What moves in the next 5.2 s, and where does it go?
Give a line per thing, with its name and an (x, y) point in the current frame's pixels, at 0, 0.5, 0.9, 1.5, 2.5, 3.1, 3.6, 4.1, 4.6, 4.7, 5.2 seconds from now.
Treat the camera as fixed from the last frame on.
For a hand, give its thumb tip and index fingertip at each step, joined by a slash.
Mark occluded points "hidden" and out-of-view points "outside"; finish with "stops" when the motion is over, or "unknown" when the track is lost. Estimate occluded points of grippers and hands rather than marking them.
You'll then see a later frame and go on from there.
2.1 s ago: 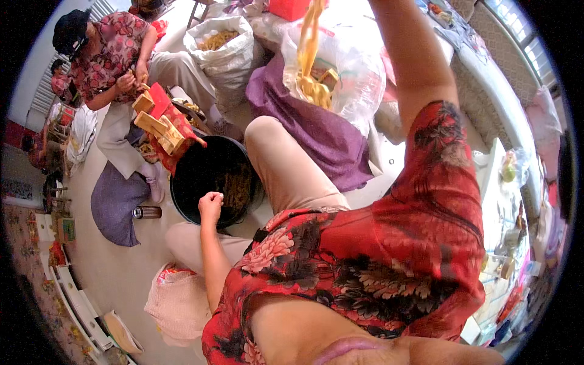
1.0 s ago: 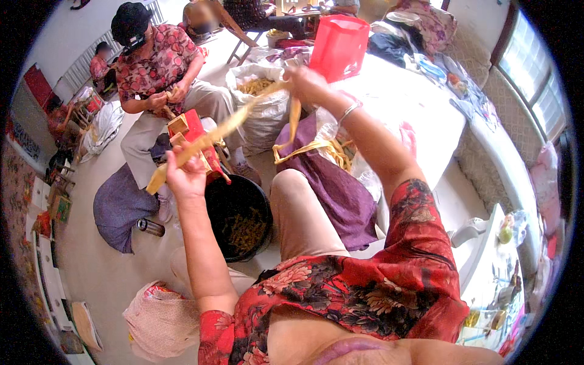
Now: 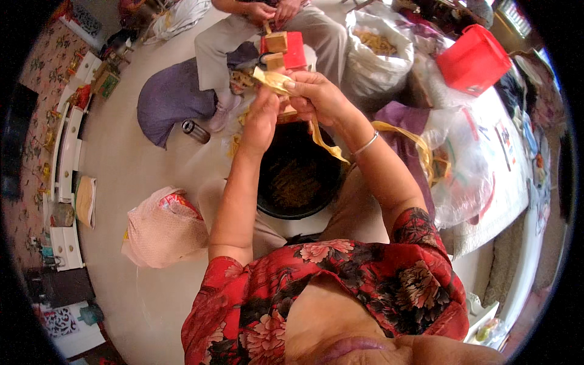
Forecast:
long yellow tofu skin strip: (319, 139) (267, 109) (317, 143) (311, 150) (321, 143) (324, 145) (328, 149) (330, 146) (301, 145) (299, 141) (343, 123)
left hand: (276, 93)/(290, 77) (234, 79)/(244, 83) (285, 101)/(293, 91) (283, 110)/(283, 109) (288, 116)/(287, 113) (291, 117)/(286, 110) (277, 103)/(274, 100) (288, 121)/(286, 123) (213, 88)/(228, 88) (209, 86)/(226, 81) (281, 109)/(287, 99)
right hand: (289, 82)/(289, 92) (269, 111)/(272, 123) (284, 109)/(287, 110) (292, 110)/(297, 120) (290, 110)/(287, 115) (293, 111)/(297, 118) (295, 92)/(298, 93) (293, 90)/(295, 97) (270, 113)/(269, 125) (276, 108)/(272, 116) (284, 105)/(286, 112)

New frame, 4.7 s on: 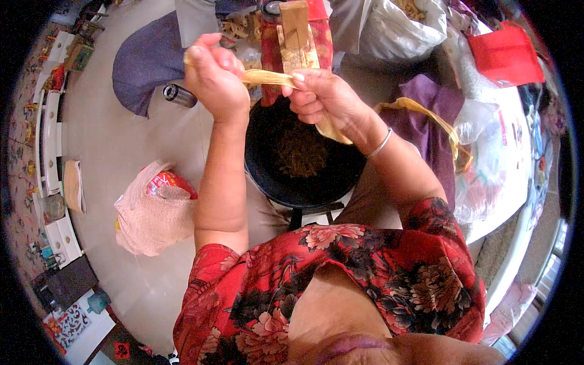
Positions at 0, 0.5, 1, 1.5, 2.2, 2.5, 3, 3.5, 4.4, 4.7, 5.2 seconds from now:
long yellow tofu skin strip: (330, 130) (383, 107) (360, 131) (356, 127) (367, 119) (362, 127) (412, 104) (412, 104) (331, 131) (390, 104) (402, 106)
left hand: (193, 47)/(219, 38) (299, 77)/(306, 63) (297, 79)/(296, 82) (296, 78)/(290, 76) (286, 74)/(281, 95) (311, 98)/(298, 97) (286, 48)/(281, 44) (281, 56)/(273, 53) (248, 47)/(261, 39) (290, 55)/(310, 51) (292, 70)/(294, 68)
right hand: (296, 78)/(291, 91) (306, 73)/(306, 81) (309, 88)/(314, 78) (317, 74)/(319, 90) (333, 72)/(331, 77) (310, 86)/(311, 92) (315, 38)/(318, 38) (317, 47)/(321, 48) (310, 66)/(297, 76) (298, 79)/(304, 75) (309, 71)/(313, 83)

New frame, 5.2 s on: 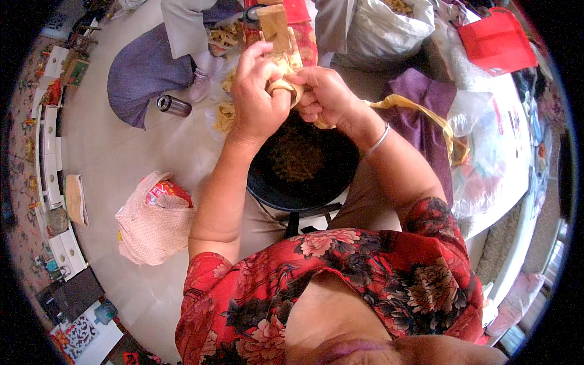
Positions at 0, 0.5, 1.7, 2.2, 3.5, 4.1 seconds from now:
long yellow tofu skin strip: (388, 102) (392, 101) (348, 114) (396, 101) (311, 138) (335, 136)
left hand: (274, 76)/(275, 73) (277, 80)/(276, 84) (295, 103)/(284, 103) (275, 69)/(268, 67) (230, 64)/(238, 50) (278, 81)/(278, 80)
right hand: (292, 75)/(297, 87) (294, 84)/(290, 92) (302, 87)/(305, 90) (294, 57)/(300, 59) (282, 78)/(266, 87) (293, 77)/(297, 90)

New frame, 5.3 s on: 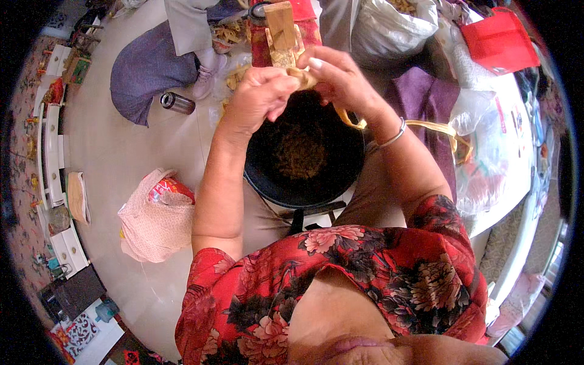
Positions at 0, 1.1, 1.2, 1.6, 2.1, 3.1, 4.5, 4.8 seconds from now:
long yellow tofu skin strip: (349, 121) (411, 115) (412, 116) (332, 125) (255, 76) (346, 127) (367, 117) (361, 124)
left hand: (295, 81)/(283, 99) (274, 52)/(270, 49) (276, 56)/(270, 53) (284, 62)/(298, 73) (184, 51)/(205, 53) (288, 82)/(289, 75) (274, 69)/(273, 82) (302, 81)/(294, 67)
right hand: (309, 63)/(302, 73) (296, 41)/(301, 40) (296, 48)/(303, 47) (285, 60)/(287, 77) (283, 73)/(277, 87) (300, 73)/(301, 86) (318, 64)/(319, 72) (303, 76)/(309, 84)

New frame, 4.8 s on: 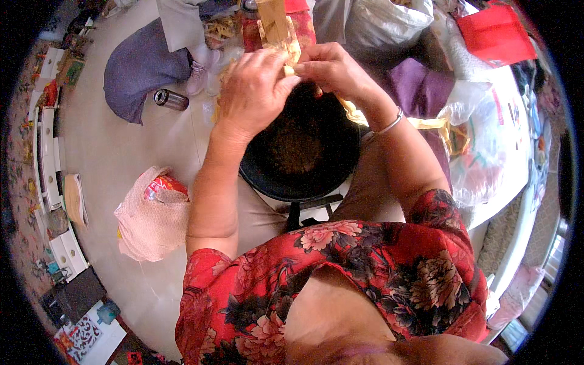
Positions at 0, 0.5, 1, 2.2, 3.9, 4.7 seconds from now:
long yellow tofu skin strip: (356, 115) (359, 104) (404, 103) (485, 92) (334, 117) (329, 119)
left hand: (294, 73)/(286, 58) (284, 73)/(275, 69) (269, 42)/(261, 42) (42, 159)/(74, 140) (278, 71)/(287, 60) (288, 64)/(280, 65)
right hand: (296, 67)/(302, 75) (303, 61)/(308, 61) (295, 37)/(298, 36) unknown

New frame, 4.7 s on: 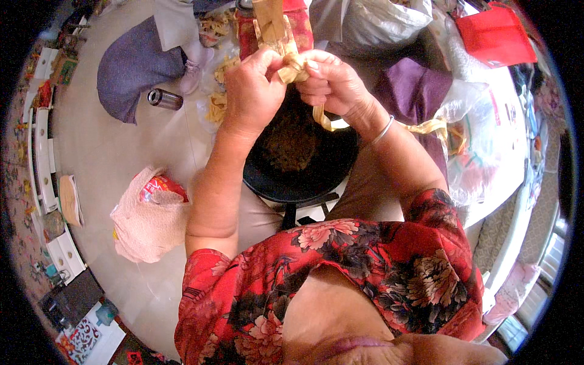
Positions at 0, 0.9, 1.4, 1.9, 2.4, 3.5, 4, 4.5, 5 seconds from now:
long yellow tofu skin strip: (327, 121) (336, 114) (334, 96) (323, 122) (312, 127) (342, 114) (339, 111) (352, 106) (348, 98)
left hand: (285, 65)/(277, 65) (292, 87)/(283, 79) (269, 56)/(262, 53) (277, 58)/(291, 63) (231, 53)/(238, 34) (279, 72)/(279, 76) (293, 79)/(281, 82) (261, 67)/(261, 87) (280, 70)/(274, 66)
right hand: (308, 62)/(297, 65) (289, 78)/(293, 85) (292, 41)/(295, 44) (275, 63)/(277, 81) (288, 71)/(271, 75) (295, 79)/(290, 80) (292, 68)/(286, 76) (313, 65)/(311, 77) (300, 57)/(303, 59)

